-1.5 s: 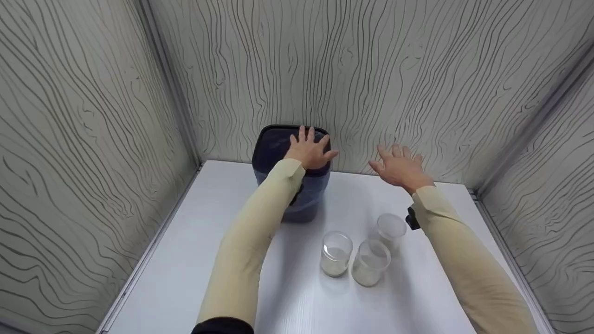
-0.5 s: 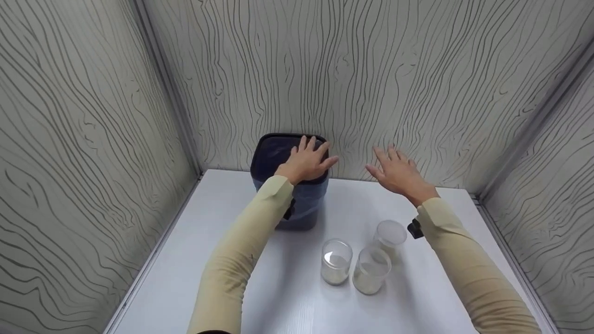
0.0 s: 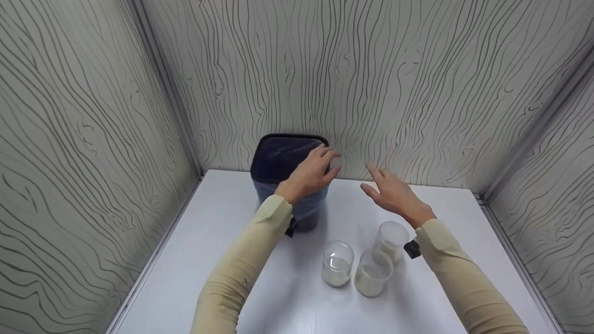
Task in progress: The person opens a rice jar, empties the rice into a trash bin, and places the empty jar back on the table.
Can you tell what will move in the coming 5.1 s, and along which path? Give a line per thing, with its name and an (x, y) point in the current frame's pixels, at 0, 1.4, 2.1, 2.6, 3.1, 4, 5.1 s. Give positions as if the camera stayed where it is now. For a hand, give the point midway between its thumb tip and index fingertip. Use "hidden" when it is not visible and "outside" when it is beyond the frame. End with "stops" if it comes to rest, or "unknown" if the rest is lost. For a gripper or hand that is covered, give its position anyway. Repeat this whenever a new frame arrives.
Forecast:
clear plastic rice jar: (338, 264) (338, 264) (338, 264) (338, 264) (335, 265) (334, 264) (340, 238)
clear round jar lid: (339, 253) (339, 253) (339, 253) (339, 253) (336, 254) (337, 253) (346, 220)
left hand: (346, 170) (318, 221) (315, 258) (330, 267) (342, 269) (344, 267) (355, 239)
right hand: (373, 183) (347, 228) (337, 244) (335, 251) (334, 257) (332, 262) (338, 227)

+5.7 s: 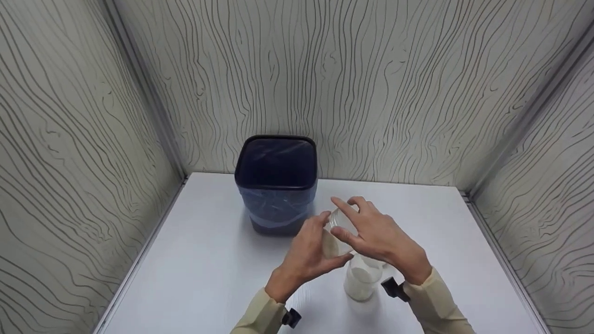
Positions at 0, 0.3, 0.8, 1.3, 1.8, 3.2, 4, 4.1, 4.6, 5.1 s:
clear plastic rice jar: (337, 238) (338, 239) (341, 249) (342, 241) (342, 249) (338, 249) (328, 229) (325, 227) (309, 208) (288, 192)
clear round jar lid: (344, 222) (346, 222) (350, 236) (349, 226) (348, 235) (346, 235) (359, 223) (363, 223) (377, 224) (396, 226)
left hand: (348, 242) (351, 243) (356, 252) (356, 245) (360, 257) (352, 252) (337, 238) (335, 235) (317, 218) (296, 201)
right hand: (339, 223) (340, 225) (335, 245) (343, 226) (336, 248) (338, 241) (352, 230) (355, 229) (370, 230) (391, 230)

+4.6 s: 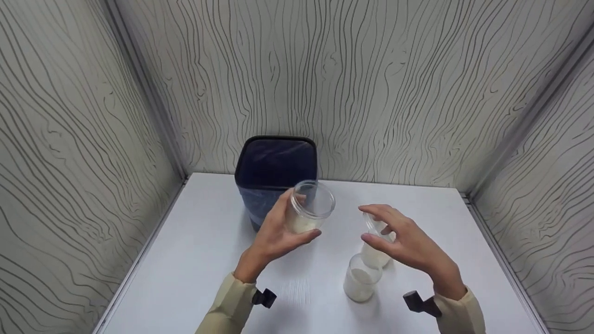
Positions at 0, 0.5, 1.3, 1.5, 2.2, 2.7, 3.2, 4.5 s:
clear plastic rice jar: (308, 209) (287, 192) (269, 174) (267, 174) (259, 162) (259, 162) (255, 162) (247, 160)
clear round jar lid: (376, 225) (395, 228) (422, 231) (423, 235) (421, 254) (419, 269) (419, 280) (420, 287)
left hand: (316, 219) (296, 202) (279, 182) (277, 181) (269, 169) (269, 169) (265, 170) (257, 168)
right hand: (369, 231) (390, 231) (423, 227) (424, 231) (419, 254) (415, 269) (414, 277) (413, 285)

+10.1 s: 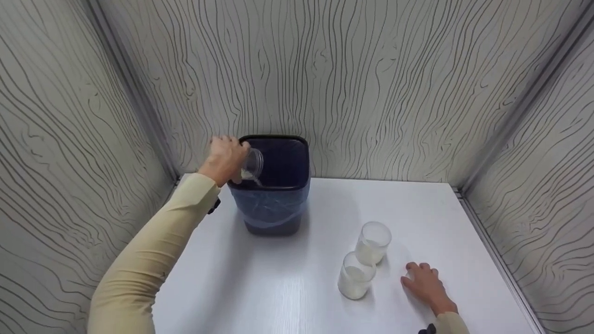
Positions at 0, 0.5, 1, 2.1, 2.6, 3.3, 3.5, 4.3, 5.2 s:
clear plastic rice jar: (239, 160) (239, 160) (247, 159) (243, 157) (241, 153) (249, 158) (253, 160) (267, 198) (280, 233)
left hand: (249, 171) (260, 166) (268, 166) (263, 162) (253, 161) (259, 163) (262, 167) (276, 203) (286, 240)
right hand: (411, 281) (411, 281) (411, 281) (412, 281) (411, 280) (411, 279) (411, 277) (412, 263) (398, 251)

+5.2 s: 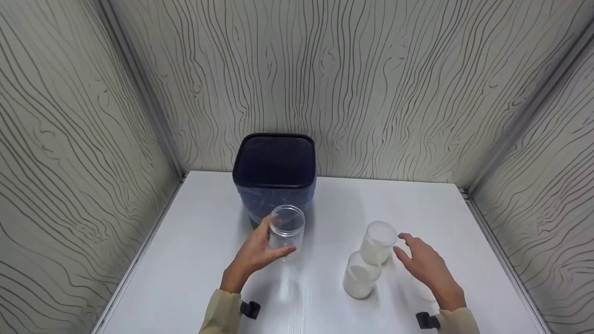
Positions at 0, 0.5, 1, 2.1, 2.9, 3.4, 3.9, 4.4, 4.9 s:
clear plastic rice jar: (286, 231) (291, 248) (291, 257) (297, 268) stops
clear lidded rice jar: (361, 275) (361, 275) (361, 275) (361, 275) (360, 276) (357, 275) (356, 266) (350, 260) (346, 256)
left hand: (292, 239) (298, 255) (298, 263) (303, 274) (301, 274) (300, 272) (309, 269) (325, 269) (346, 270)
right hand: (404, 251) (390, 253) (370, 259) (354, 272) (356, 271) (356, 268) (361, 256) (359, 251) (355, 250)

